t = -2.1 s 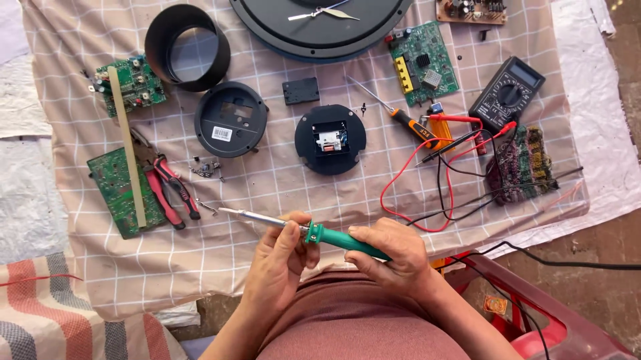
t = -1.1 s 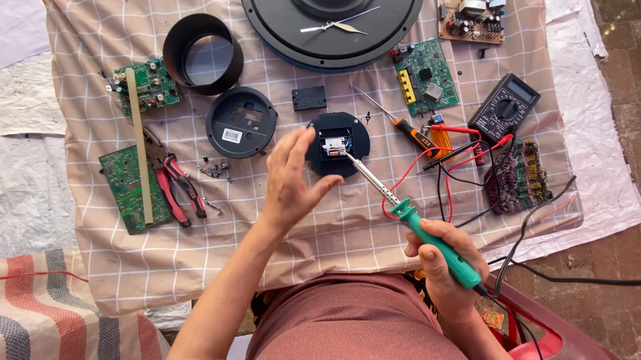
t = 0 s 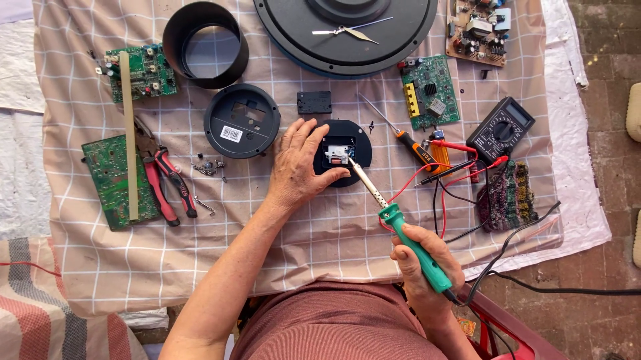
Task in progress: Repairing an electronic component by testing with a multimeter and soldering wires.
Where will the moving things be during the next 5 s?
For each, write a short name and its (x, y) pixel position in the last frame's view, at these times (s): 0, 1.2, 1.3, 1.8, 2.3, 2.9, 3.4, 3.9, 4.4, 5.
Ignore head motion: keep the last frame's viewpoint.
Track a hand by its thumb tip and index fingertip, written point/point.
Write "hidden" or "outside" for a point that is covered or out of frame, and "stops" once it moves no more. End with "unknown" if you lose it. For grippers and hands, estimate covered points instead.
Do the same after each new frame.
right hand: (401, 250)/(408, 229) (396, 241)/(403, 222) (396, 240)/(404, 221) (395, 241)/(404, 222) (393, 239)/(404, 221) (396, 238)/(405, 220) (397, 241)/(405, 226) (404, 238)/(414, 222) stops

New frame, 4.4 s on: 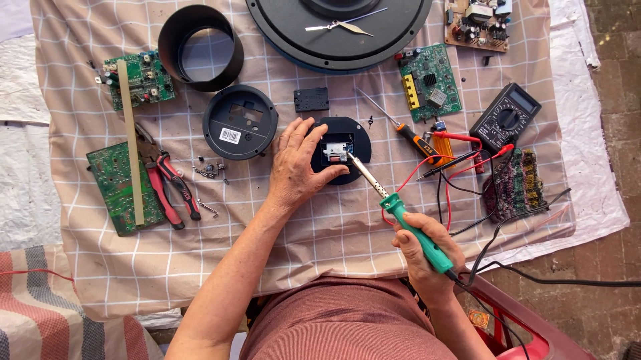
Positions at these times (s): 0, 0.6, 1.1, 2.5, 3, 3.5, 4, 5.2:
green-handled soldering iron: (393, 204) (392, 202) (395, 200) (364, 205) (361, 202) (358, 203) (397, 209) (395, 206)
right hand: (401, 234)/(408, 218) (403, 232)/(409, 214) (406, 229)/(412, 213) (369, 238)/(375, 220) (367, 237)/(372, 219) (360, 236)/(370, 216) (404, 240)/(414, 222) (401, 235)/(410, 220)

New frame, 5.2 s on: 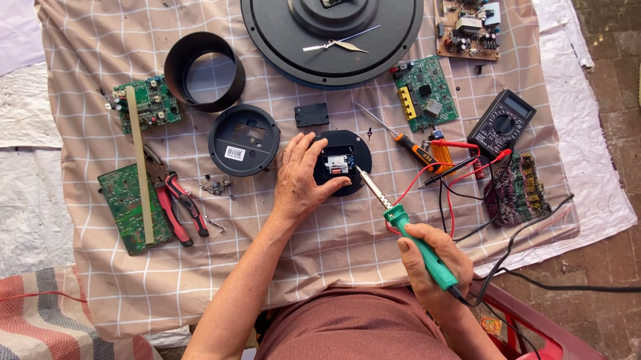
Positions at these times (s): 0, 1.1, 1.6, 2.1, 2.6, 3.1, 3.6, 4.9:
green-handled soldering iron: (397, 216) (391, 205) (377, 213) (366, 209) (364, 186) (344, 142) (340, 131) (383, 147)
right hand: (405, 244)/(413, 229) (397, 230)/(405, 216) (387, 242)/(393, 226) (374, 237)/(379, 220) (369, 200)/(376, 188) (334, 139)/(345, 127) (327, 134)/(336, 112) (392, 148)/(404, 123)

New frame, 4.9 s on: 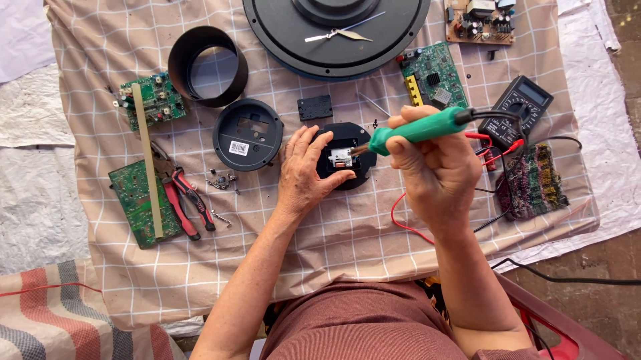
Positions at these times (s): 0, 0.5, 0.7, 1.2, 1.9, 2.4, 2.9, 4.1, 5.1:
green-handled soldering iron: (383, 141) (388, 144) (386, 144) (386, 143) (382, 142) (383, 144) (377, 143) (389, 160) (375, 167)
right hand: (392, 142)/(404, 116) (394, 140)/(409, 118) (392, 140)/(407, 118) (396, 142)/(411, 119) (386, 140)/(403, 119) (388, 144)/(406, 124) (382, 142)/(399, 121) (399, 161)/(415, 142) (389, 170)/(406, 150)

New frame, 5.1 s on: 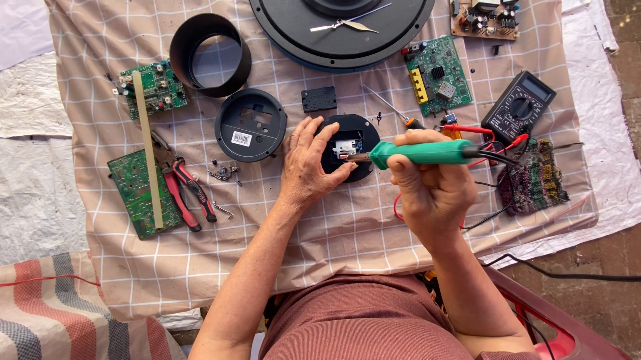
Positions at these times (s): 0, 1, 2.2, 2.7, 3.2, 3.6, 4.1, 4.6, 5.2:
green-handled soldering iron: (383, 155) (370, 145) (363, 139) (358, 138) (358, 136) (389, 136) (408, 140) (402, 139) (400, 138)
right hand: (397, 158)/(414, 138) (379, 148)/(394, 127) (372, 138)/(388, 119) (367, 137)/(383, 116) (364, 134)/(377, 114) (403, 134)/(425, 108) (421, 137)/(444, 115) (412, 136)/(431, 115) (412, 136)/(432, 114)

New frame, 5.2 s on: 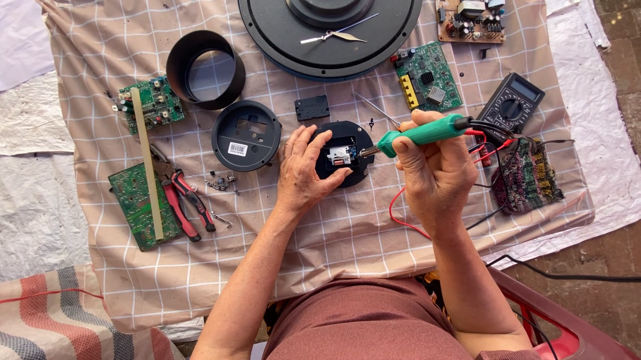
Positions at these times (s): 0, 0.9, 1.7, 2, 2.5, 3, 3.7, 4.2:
green-handled soldering iron: (389, 144) (382, 145) (387, 148) (394, 155) (478, 151) (492, 126) (480, 125) (479, 126)
right hand: (399, 142)/(418, 119) (389, 143)/(397, 125) (384, 151)/(391, 133) (395, 164)/(406, 142) (504, 171)/(519, 153) (515, 137)/(513, 133) (495, 135)/(494, 134) (492, 137)/(494, 135)

